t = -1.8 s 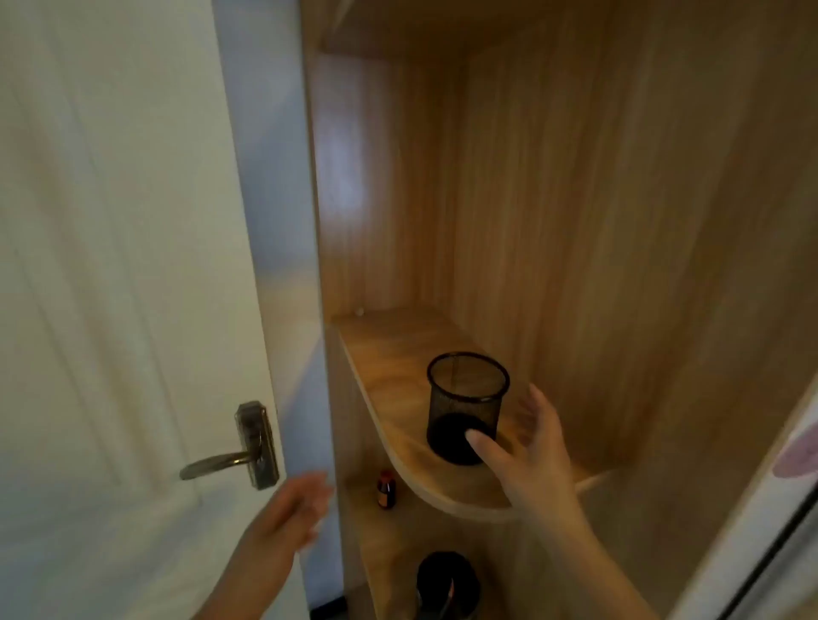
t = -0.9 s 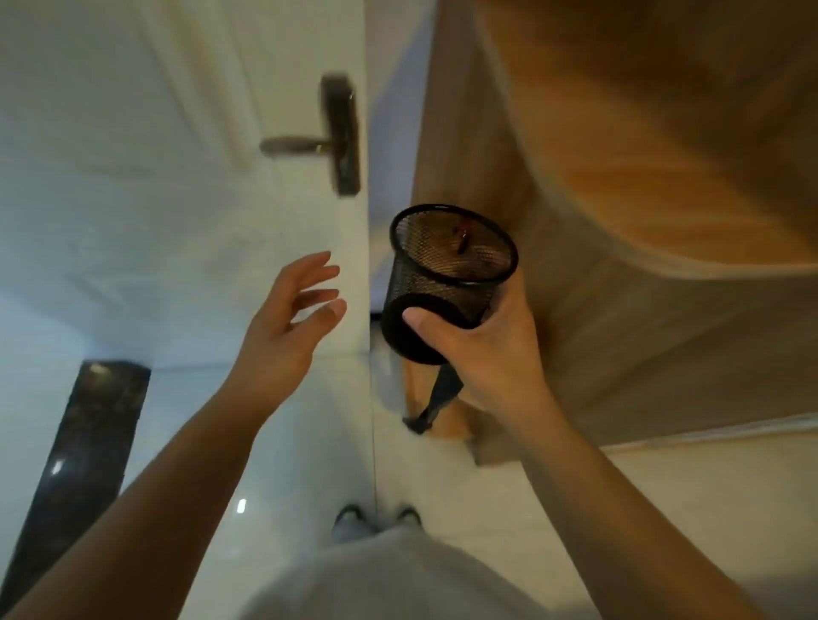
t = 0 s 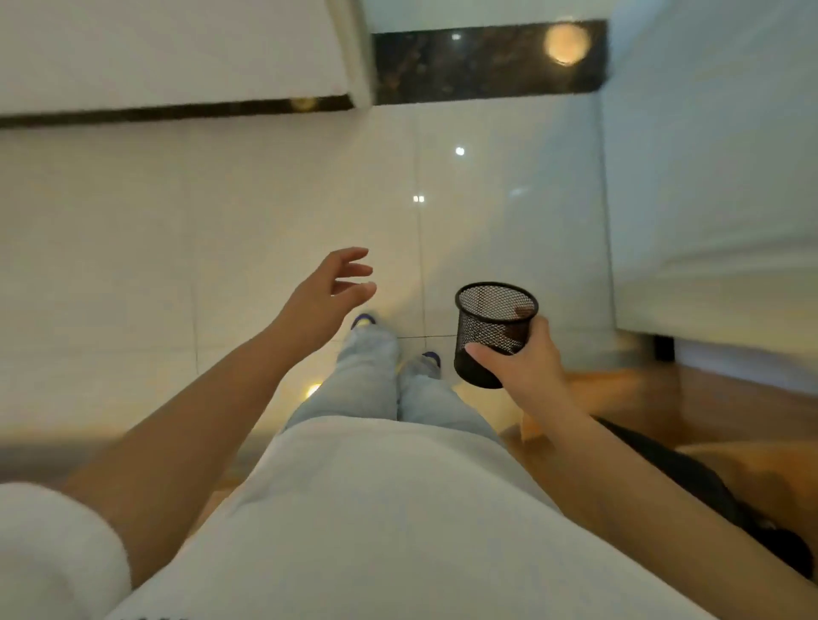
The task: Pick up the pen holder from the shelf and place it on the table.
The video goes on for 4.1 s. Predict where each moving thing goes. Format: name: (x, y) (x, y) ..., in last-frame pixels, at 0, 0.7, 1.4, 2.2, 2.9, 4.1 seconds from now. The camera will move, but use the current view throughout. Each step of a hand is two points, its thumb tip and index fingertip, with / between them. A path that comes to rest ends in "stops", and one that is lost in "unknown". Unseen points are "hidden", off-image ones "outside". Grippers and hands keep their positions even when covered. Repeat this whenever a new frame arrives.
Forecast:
black mesh pen holder: (493, 334) (87, 299) outside outside outside outside
left hand: (375, 283)/(372, 250) outside outside outside outside outside
right hand: (466, 344)/(506, 316) (73, 324)/(100, 273) outside outside outside outside

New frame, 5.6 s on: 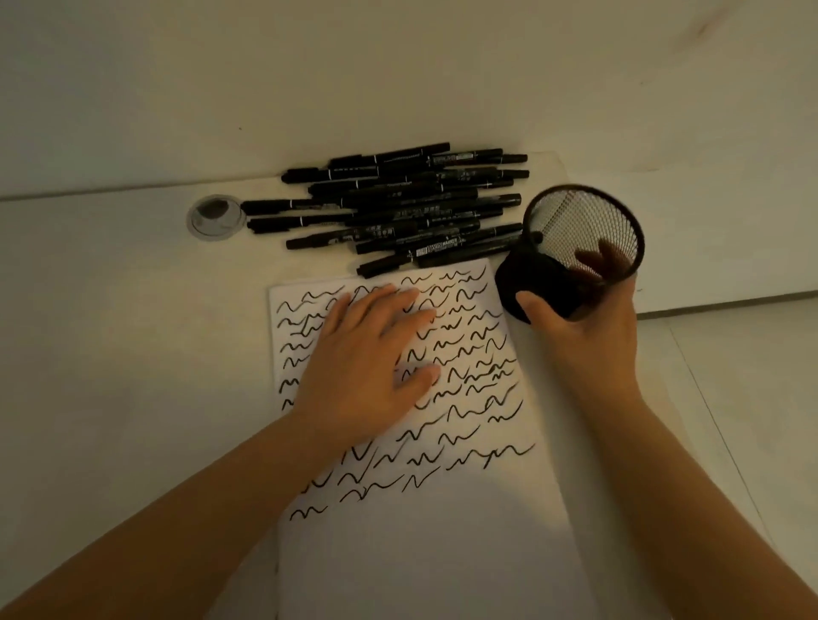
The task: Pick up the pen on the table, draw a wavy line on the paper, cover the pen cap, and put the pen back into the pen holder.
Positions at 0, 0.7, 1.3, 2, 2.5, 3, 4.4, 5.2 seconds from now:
black mesh pen holder: (569, 254) (561, 274) stops
slim black twin-tip pen: (432, 253) (432, 253) (421, 233) (385, 319) (433, 432) (381, 469) (420, 474) (401, 515)
left hand: (437, 359)/(432, 301) (411, 390)/(414, 328) (395, 256)/(386, 223) (326, 346)/(330, 334) (357, 530)/(349, 561) (290, 409)/(312, 415) (323, 465)/(336, 463) (329, 506)/(343, 494)
right hand: (520, 295)/(585, 243) (507, 385)/(512, 356) (456, 392)/(450, 346) (451, 396)/(444, 359) (364, 442)/(345, 492) (312, 488)/(312, 510) (395, 456)/(369, 505) (342, 521)/(345, 515)

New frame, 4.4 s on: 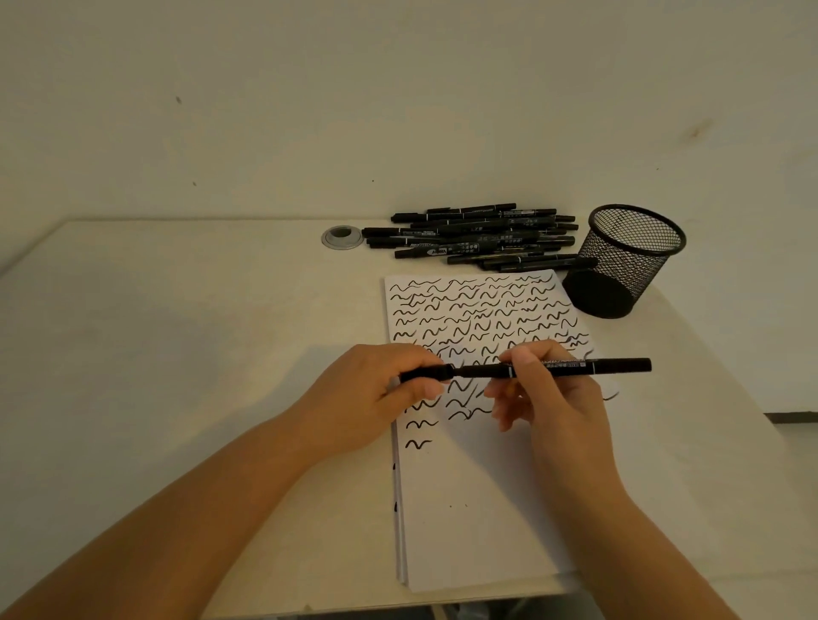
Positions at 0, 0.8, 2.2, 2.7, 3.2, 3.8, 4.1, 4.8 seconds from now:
slim black twin-tip pen: (530, 369) (523, 379) (673, 161) (626, 219) (627, 236) stops
thick black marker: (450, 247) (450, 247) (450, 247) (456, 252) (445, 227) (537, 337) (546, 375) (535, 372)
left hand: (440, 378)/(448, 382) (455, 387)/(456, 402) (448, 230)/(446, 209) (423, 252)/(415, 242) (409, 228)/(399, 226) (488, 346)/(482, 341) (493, 402)/(457, 410) (418, 314)/(422, 363)
right hand: (512, 348)/(498, 369) (476, 379)/(474, 382) (656, 161)/(664, 146) (609, 220)/(624, 216) (613, 211)/(630, 191) (517, 299)/(514, 331) (506, 357)/(501, 394) (474, 374)/(485, 383)

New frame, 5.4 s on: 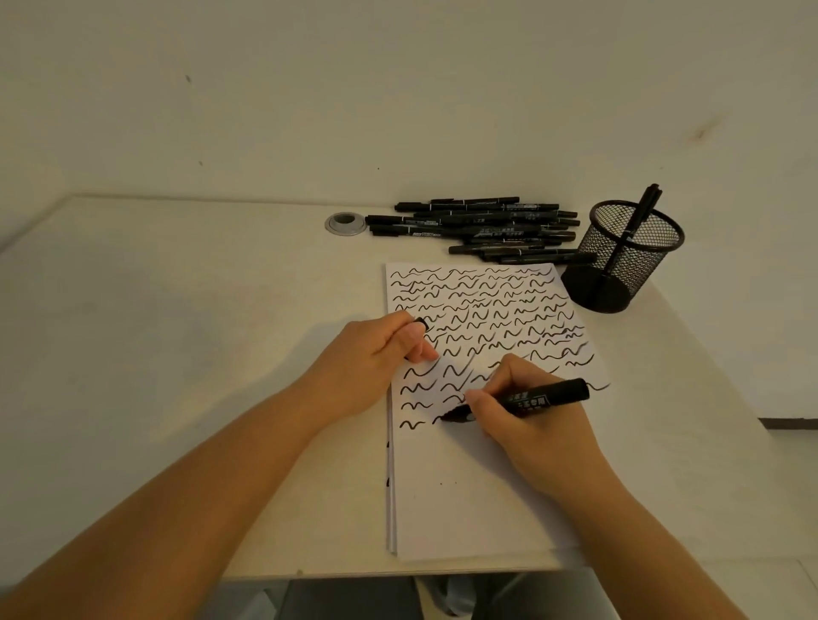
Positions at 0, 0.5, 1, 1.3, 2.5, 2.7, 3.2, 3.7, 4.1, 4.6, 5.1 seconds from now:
thick black marker: (518, 401) (577, 346) (538, 319) (516, 326) (547, 345) (550, 349) (529, 332) (539, 267) (640, 203) (615, 227) (618, 236)
left hand: (419, 320)/(419, 355) (425, 327)/(433, 352) (439, 341)/(447, 348) (446, 347)/(451, 356) (471, 357)/(468, 393) (472, 363)/(465, 405) (468, 333)/(478, 380) (530, 267)/(523, 293) (513, 230)/(503, 244) (451, 233)/(452, 220) (455, 221)/(443, 217)
right hand: (464, 389)/(486, 409) (521, 323)/(528, 341) (530, 283)/(504, 308) (512, 294)/(492, 320) (497, 327)/(491, 359) (497, 331)/(495, 362) (486, 304)/(476, 352) (520, 288)/(521, 263) (629, 191)/(632, 181) (608, 207)/(616, 209) (640, 204)/(663, 173)

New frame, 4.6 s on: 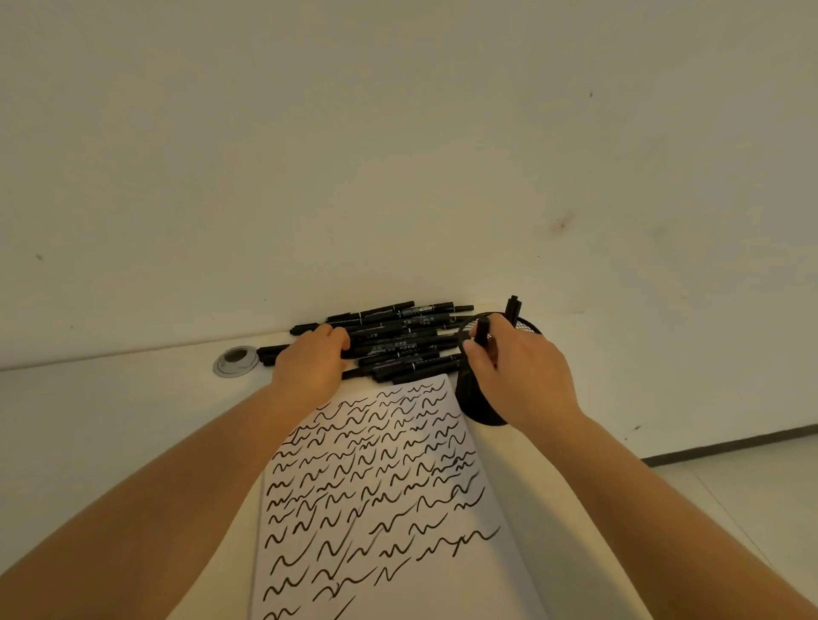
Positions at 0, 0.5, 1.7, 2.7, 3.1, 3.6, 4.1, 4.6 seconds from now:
thick black marker: (383, 340) (382, 332) (558, 523) (458, 565) (383, 469) (369, 504) (357, 534) (390, 535)
left hand: (344, 354)/(346, 339) (345, 343)/(335, 338) (180, 551)/(178, 613) (265, 555)/(283, 580) (268, 561)/(270, 585) (267, 575)/(277, 582) (286, 591)/(289, 593) (301, 601)/outside
right hand: (467, 331)/(480, 327) (483, 338)/(498, 305) (485, 497)/(489, 552) (394, 559)/(398, 583) (368, 447)/(332, 484) (356, 479)/(319, 524) (313, 533)/(305, 570) (325, 547)/(320, 590)

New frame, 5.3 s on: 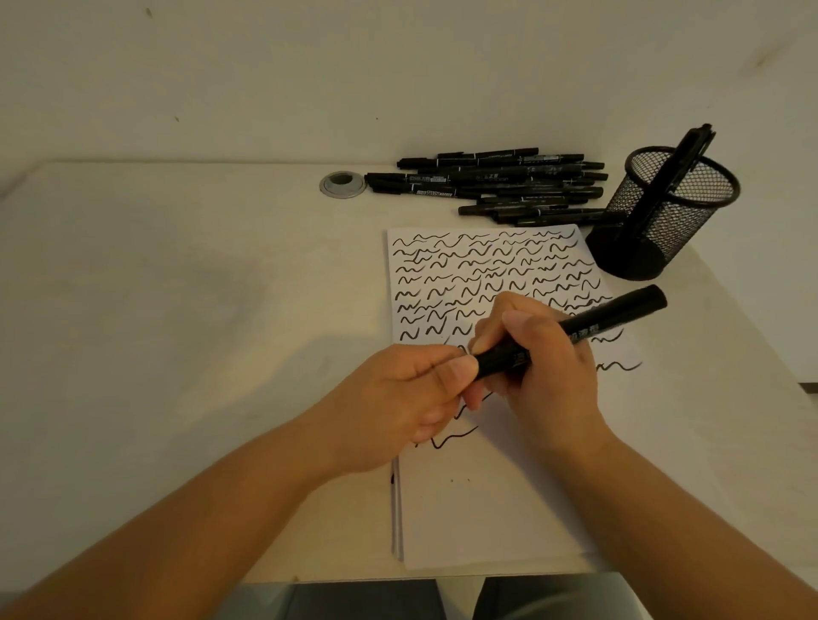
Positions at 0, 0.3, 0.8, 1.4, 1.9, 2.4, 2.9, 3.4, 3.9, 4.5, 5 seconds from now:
thick black marker: (565, 332) (482, 295) (524, 277) (682, 157) (650, 185) (645, 198) stops
slim black twin-tip pen: hidden hidden hidden (491, 174) (483, 180) (484, 173) (516, 120) (539, 301) (568, 390) (607, 375) (651, 377)
left hand: (472, 362)/(480, 410) (438, 328)/(445, 362) (541, 262)/(505, 288) (442, 178)/(437, 181) (439, 174)/(433, 166) (444, 159)/(438, 156) (521, 147)/(535, 130) (499, 322)/(508, 301) (494, 412)/(472, 444) (433, 339)/(446, 358) (435, 340)/(447, 358)
right hand: (492, 324)/(483, 367) (517, 275)/(490, 326) (529, 285)/(527, 257) (714, 110)/(743, 67) (665, 152)/(663, 132) (687, 153)/(709, 109) (597, 182)/(595, 155) (626, 271)/(593, 277) (561, 354)/(566, 382) (568, 362)/(570, 390) (612, 362)/(605, 389)

